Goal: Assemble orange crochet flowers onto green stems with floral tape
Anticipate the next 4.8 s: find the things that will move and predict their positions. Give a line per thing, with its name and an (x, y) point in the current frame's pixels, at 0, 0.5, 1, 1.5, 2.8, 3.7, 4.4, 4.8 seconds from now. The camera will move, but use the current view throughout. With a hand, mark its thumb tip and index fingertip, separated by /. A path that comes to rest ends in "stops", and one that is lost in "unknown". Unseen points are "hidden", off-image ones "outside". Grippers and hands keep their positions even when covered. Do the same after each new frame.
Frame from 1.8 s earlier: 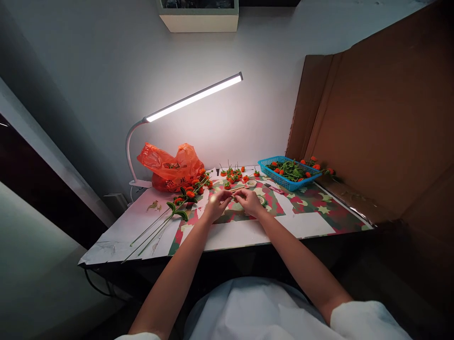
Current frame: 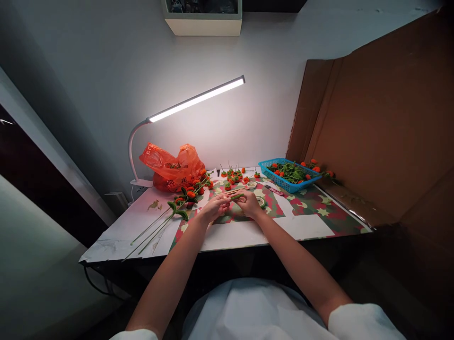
left hand: (232, 200)/(229, 200) (234, 201)/(229, 201) (233, 199)/(229, 198) (232, 199)/(230, 195) (232, 200)/(233, 201) (233, 199)/(235, 203) (234, 201)/(234, 205) (236, 202)/(238, 203)
right hand: (232, 199)/(229, 199) (236, 203)/(232, 203) (235, 202)/(231, 202) (234, 200)/(233, 202) (235, 199)/(239, 203) (234, 199)/(237, 203) (235, 199)/(239, 204) (236, 196)/(242, 204)

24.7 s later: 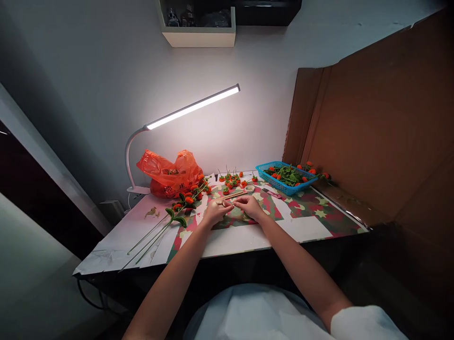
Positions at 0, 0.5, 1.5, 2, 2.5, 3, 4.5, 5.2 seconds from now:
left hand: (235, 206)/(229, 210) (235, 207)/(235, 212) (235, 208)/(233, 210) (230, 201)/(230, 207) (232, 206)/(230, 209) (230, 197)/(229, 197) (224, 196)/(221, 190) (232, 199)/(229, 204)

